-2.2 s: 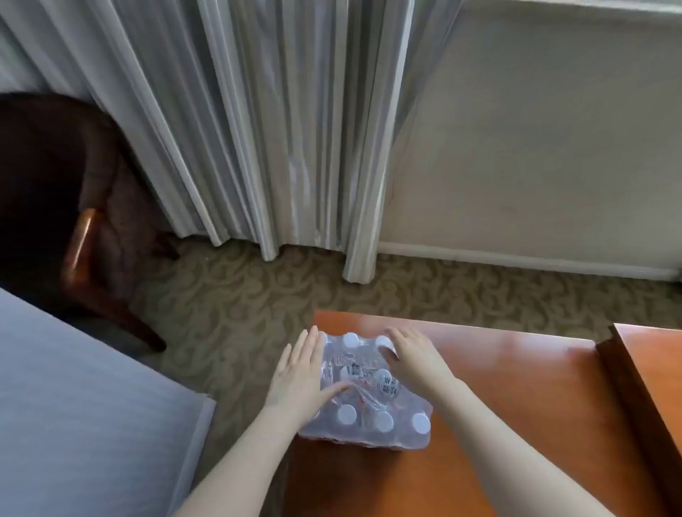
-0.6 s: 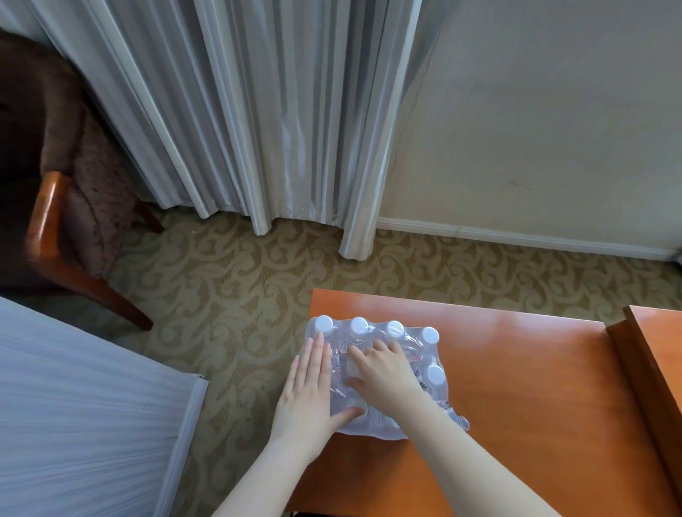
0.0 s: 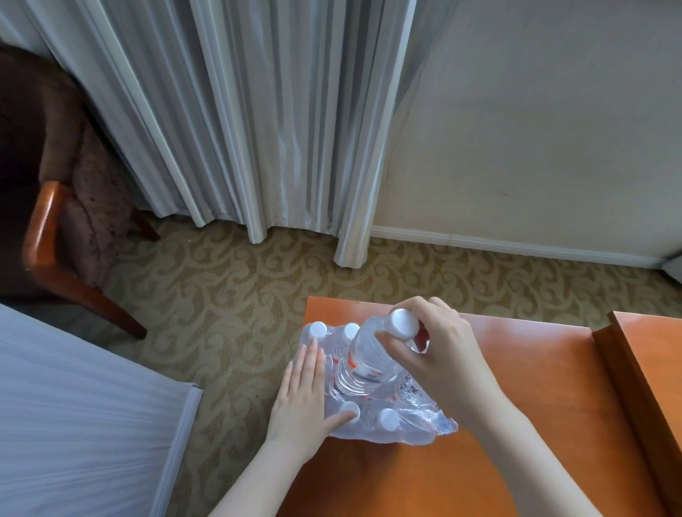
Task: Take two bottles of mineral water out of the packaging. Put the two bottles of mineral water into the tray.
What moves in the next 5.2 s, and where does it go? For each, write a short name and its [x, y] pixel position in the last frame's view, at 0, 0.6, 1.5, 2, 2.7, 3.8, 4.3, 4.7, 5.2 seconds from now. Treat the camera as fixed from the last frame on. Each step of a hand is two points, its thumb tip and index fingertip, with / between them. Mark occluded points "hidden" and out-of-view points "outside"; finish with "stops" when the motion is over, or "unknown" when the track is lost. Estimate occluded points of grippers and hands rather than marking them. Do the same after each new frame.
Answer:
clear water bottle with white cap: [372, 355] [371, 362] [336, 334] [335, 334] [483, 309] hidden hidden hidden hidden
clear water bottle with white cap: hidden hidden [377, 378] [402, 358] [606, 365] hidden hidden hidden hidden
left hand: [359, 407]/[314, 343] [398, 356]/[393, 330] [362, 314]/[355, 299] [361, 310]/[354, 297] [555, 267]/[519, 266] unknown
right hand: [377, 336]/[399, 335] [363, 331]/[383, 322] [367, 379]/[382, 370] [401, 333]/[425, 336] [629, 289]/[609, 287] unknown

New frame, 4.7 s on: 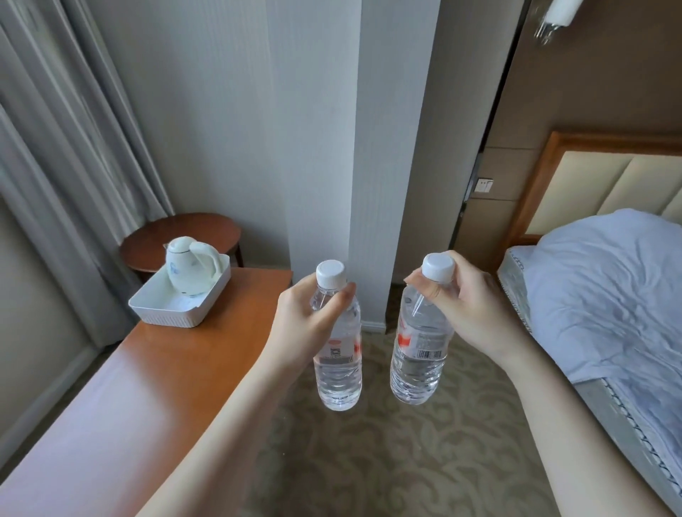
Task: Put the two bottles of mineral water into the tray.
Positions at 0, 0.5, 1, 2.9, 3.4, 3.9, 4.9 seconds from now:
clear water bottle with white cap: [337, 339] [295, 235] [248, 231] hidden hidden hidden [143, 272]
clear water bottle with white cap: [423, 334] [345, 215] [276, 211] hidden hidden hidden [153, 261]
left hand: [349, 284]/[344, 299] [295, 203]/[290, 216] [245, 210]/[243, 219] unknown
right hand: [412, 274]/[419, 276] [330, 190]/[331, 194] [265, 199]/[262, 202] unknown

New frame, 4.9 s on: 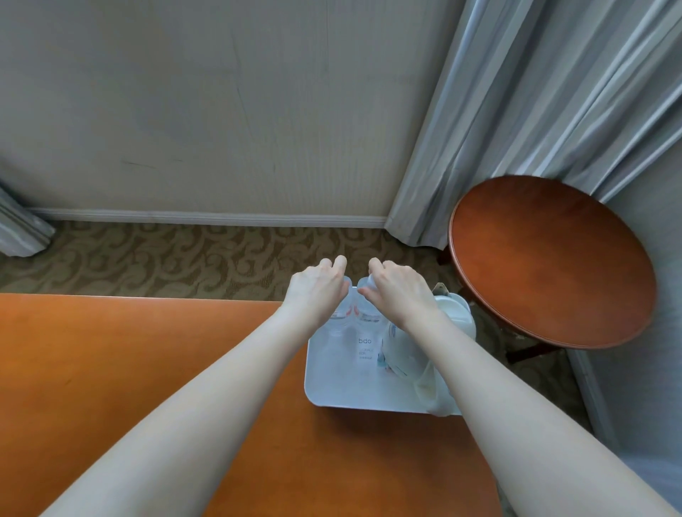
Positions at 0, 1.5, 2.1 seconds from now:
left hand: [342, 273]/[333, 270] [347, 274]/[330, 285] [357, 275]/[327, 278]

